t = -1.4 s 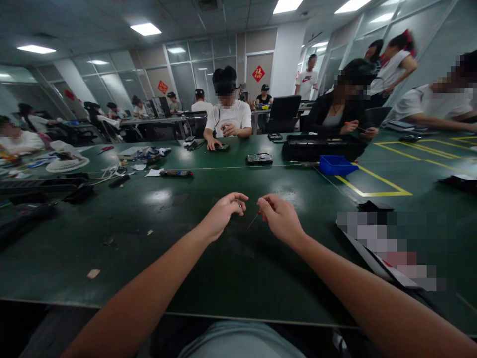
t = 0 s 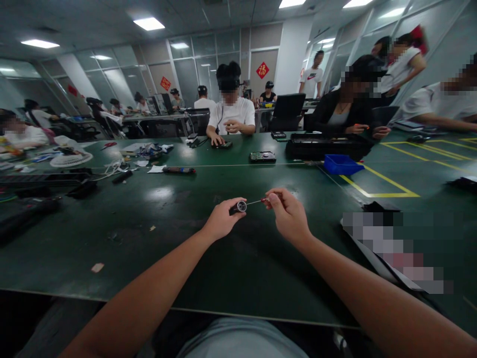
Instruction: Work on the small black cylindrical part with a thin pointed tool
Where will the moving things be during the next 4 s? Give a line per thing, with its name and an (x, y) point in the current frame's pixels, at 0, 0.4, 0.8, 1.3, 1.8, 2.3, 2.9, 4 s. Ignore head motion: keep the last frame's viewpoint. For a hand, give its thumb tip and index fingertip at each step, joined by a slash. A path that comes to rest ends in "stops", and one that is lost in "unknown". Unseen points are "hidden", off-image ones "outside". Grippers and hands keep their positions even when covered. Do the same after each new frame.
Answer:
right hand: (270, 194)/(266, 196) (266, 195)/(268, 204) (260, 199)/(270, 210) (263, 203)/(259, 202) (267, 198)/(259, 201) (270, 191)/(264, 197) (272, 187)/(270, 197) (261, 199)/(265, 204)

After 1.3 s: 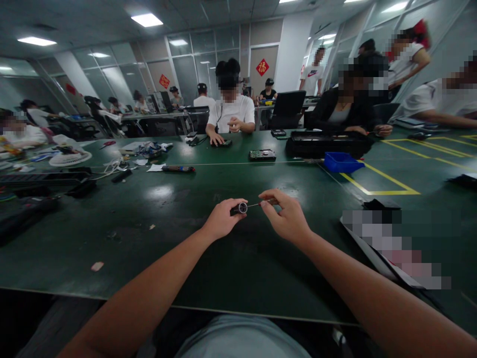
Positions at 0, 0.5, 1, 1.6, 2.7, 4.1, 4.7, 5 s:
right hand: (263, 201)/(258, 200) (267, 196)/(259, 199) (269, 189)/(264, 195) (272, 185)/(270, 195) (260, 197)/(265, 202) (267, 193)/(261, 196) (267, 193)/(265, 191) (271, 188)/(265, 193)

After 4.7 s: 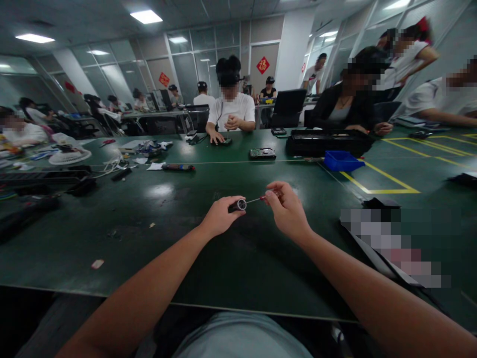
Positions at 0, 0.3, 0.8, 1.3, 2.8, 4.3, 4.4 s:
right hand: (267, 191)/(265, 189) (270, 186)/(265, 191) (275, 183)/(271, 190) (268, 191)/(265, 194) (273, 189)/(269, 191) (266, 192)/(264, 194) (267, 192)/(264, 194)

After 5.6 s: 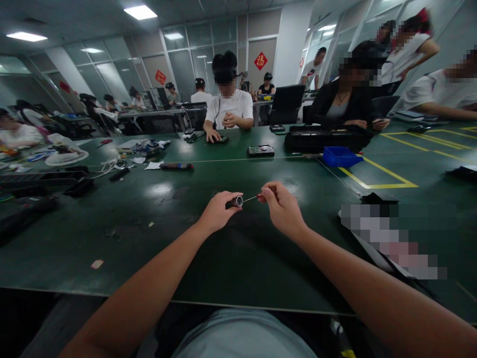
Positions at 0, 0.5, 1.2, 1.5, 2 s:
left hand: (240, 208)/(243, 195) (240, 207)/(243, 195) (240, 210)/(242, 199) (237, 203)/(238, 192) (249, 228)/(255, 222)
right hand: (265, 189)/(262, 192) (264, 189)/(262, 192) (267, 187)/(264, 190) (272, 184)/(269, 186) (274, 184)/(271, 185)

